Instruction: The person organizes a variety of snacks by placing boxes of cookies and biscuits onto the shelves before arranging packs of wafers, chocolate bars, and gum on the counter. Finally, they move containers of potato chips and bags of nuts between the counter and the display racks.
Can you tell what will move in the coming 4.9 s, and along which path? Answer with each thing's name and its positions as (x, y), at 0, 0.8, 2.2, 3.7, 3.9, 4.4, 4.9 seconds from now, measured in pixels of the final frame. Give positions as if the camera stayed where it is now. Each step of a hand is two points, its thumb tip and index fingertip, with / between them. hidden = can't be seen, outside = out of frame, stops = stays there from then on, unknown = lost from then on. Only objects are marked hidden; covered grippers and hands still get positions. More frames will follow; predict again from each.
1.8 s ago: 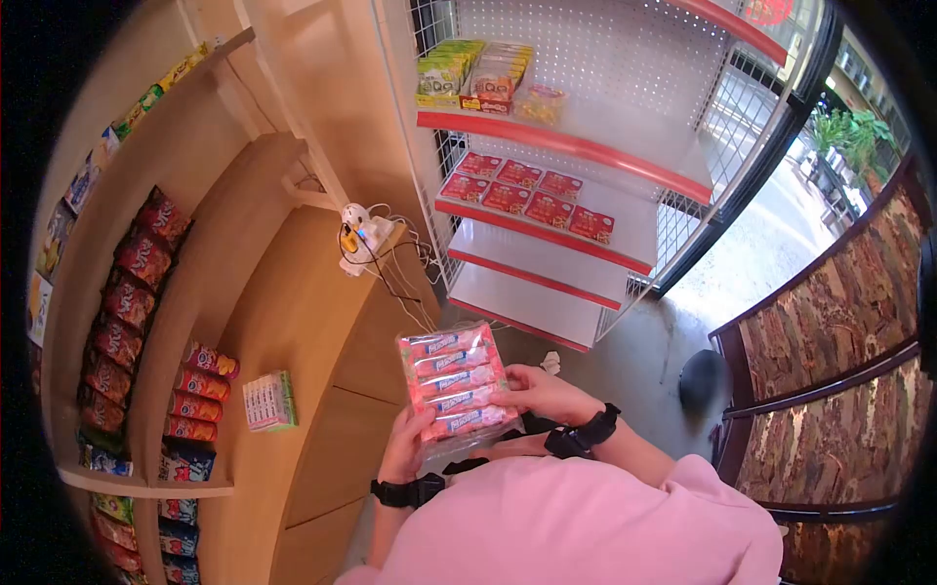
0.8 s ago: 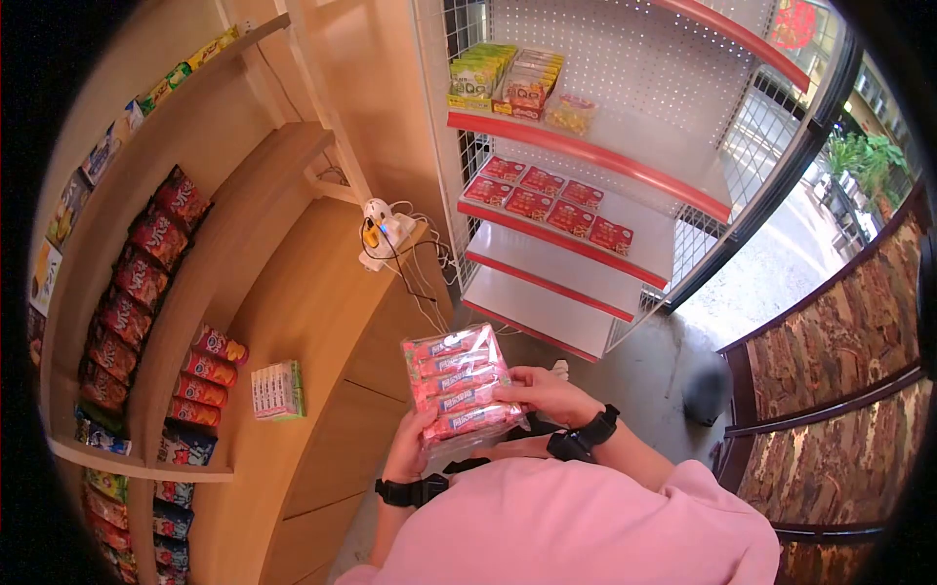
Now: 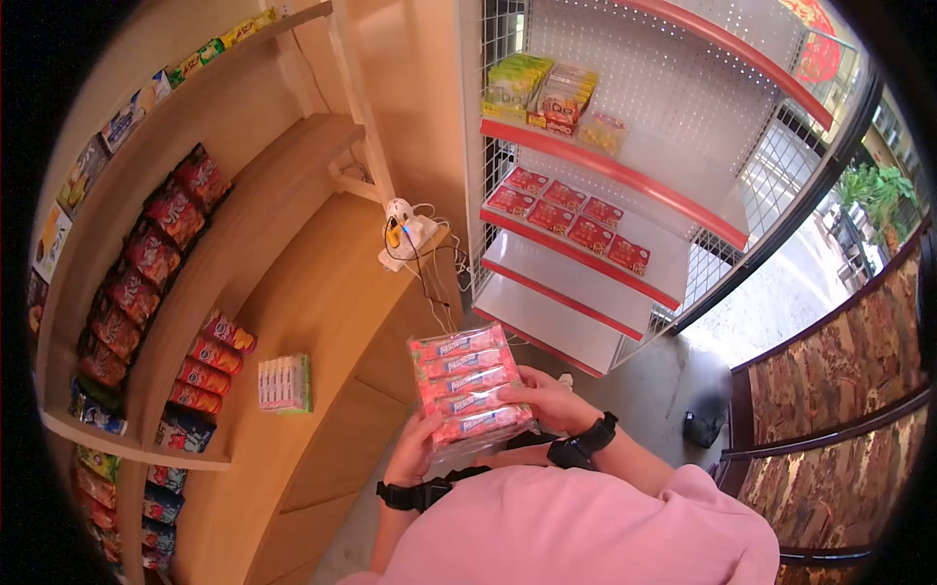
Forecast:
pink wrapped multipack of candy rolls: (470, 386) (659, 222) (658, 264) (601, 311) (605, 322) (583, 330) (520, 327)
white UHA candy multipack: (281, 382) (281, 382) (287, 383) (338, 353) (344, 359) (338, 397) (356, 440)
green gum multipack: (306, 383) (306, 383) (314, 376) hidden hidden hidden (394, 421)
left hand: (436, 411)/(451, 393) (401, 384)/(425, 375) (291, 384)/(298, 392) (333, 350)/(331, 349) (337, 356)/(338, 365) (330, 404)/(332, 396) (331, 452)/(347, 434)
right hand: (502, 393)/(489, 378) (696, 247)/(686, 231) (683, 291)/(683, 273) (618, 321)/(611, 311) (625, 334)/(618, 323) (602, 340)/(592, 332) (543, 338)/(547, 329)

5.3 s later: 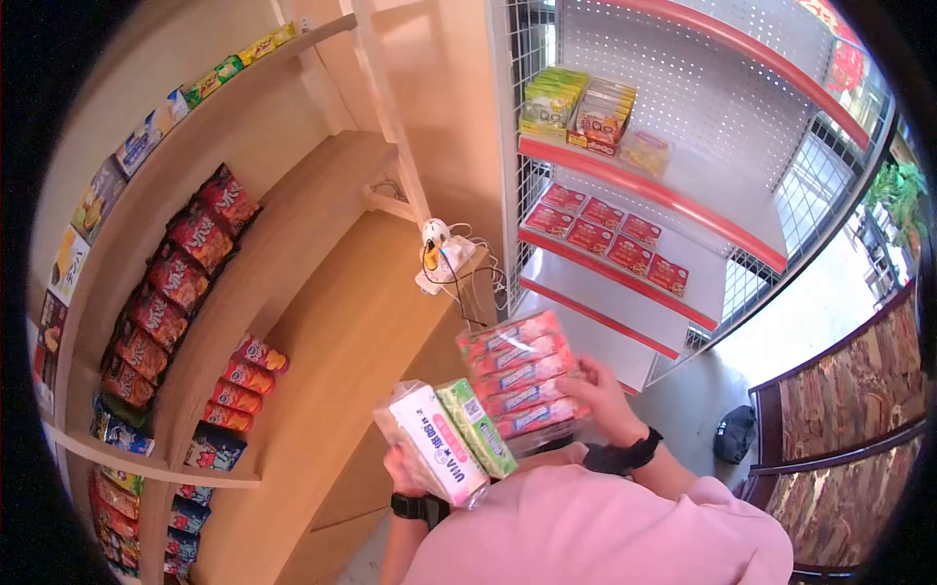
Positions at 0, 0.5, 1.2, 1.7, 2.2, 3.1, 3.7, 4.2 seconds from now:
pink wrapped multipack of candy rolls: (523, 379) (724, 190) (696, 181) (677, 174) (677, 174) (677, 174) (677, 174) (698, 169)
white UHA candy multipack: (430, 445) (429, 431) (487, 388) (482, 374) (457, 379) (489, 351) (501, 353) (489, 352)
green gum multipack: (474, 429) (461, 412) (516, 362) (520, 351) (491, 351) (523, 334) (533, 335) (530, 330)
small clear container of yellow candy: (644, 154) (644, 154) (644, 154) (643, 150) (642, 149) (710, 283) stops
left hand: (382, 438)/(415, 416) (392, 435)/(418, 408) (453, 399)/(472, 374) (445, 385)/(462, 363) (427, 386)/(441, 370) (461, 350)/(472, 342) (475, 353)/(480, 345) (461, 353)/(473, 342)
right hand: (560, 381)/(559, 367) (751, 198)/(737, 193) (716, 183)/(721, 198) (653, 160)/(653, 123) (657, 165)/(650, 125) (712, 302)/(714, 266) (703, 296)/(702, 261) (688, 184)/(694, 162)

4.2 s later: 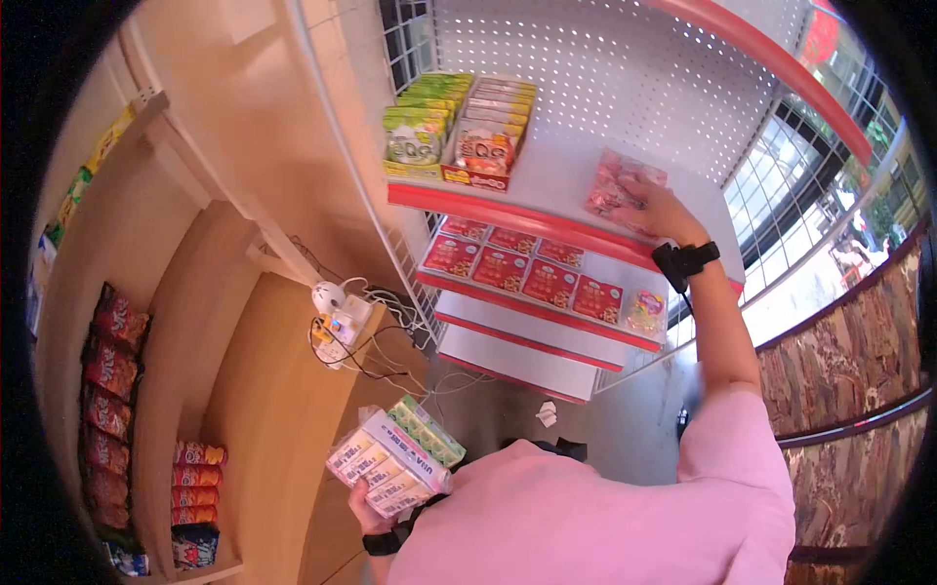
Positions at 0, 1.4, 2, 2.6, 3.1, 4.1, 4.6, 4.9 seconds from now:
pink wrapped multipack of candy rolls: (627, 190) (566, 177) stops
white UHA candy multipack: (387, 465) (452, 397) (523, 386) (663, 206) (651, 207) stops
green gum multipack: (426, 431) hidden (422, 375) (402, 420) (409, 420) (730, 250) (717, 238) (732, 254)
left hand: (355, 479)/(370, 453) (383, 383)/(419, 371) (364, 364)/(385, 361) (338, 417)/(359, 407) (345, 417)/(366, 408) (428, 393)/(446, 387) (412, 408)/(427, 405) (409, 412)/(422, 409)
right hand: (612, 217)/(621, 179) (460, 401)/(492, 340) (544, 375)/(549, 337) (685, 184)/(675, 194) (667, 187)/(672, 203) (772, 258)/(772, 243) (735, 237)/(745, 230) (678, 223)/(693, 205)

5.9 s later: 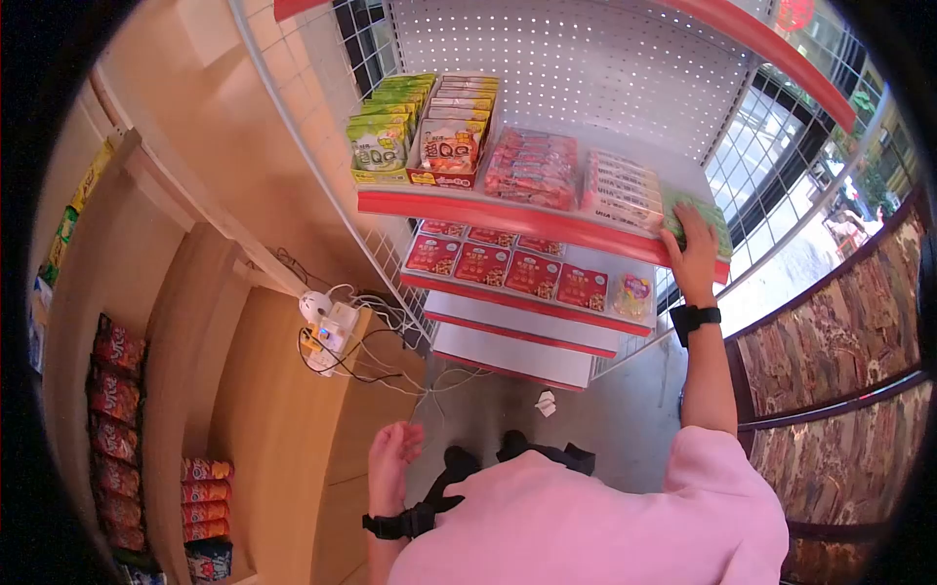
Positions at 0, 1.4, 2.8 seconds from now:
left hand: (396, 426)/(406, 425) outside outside
right hand: (661, 232)/(680, 211) outside/(475, 583) (534, 532)/(530, 518)

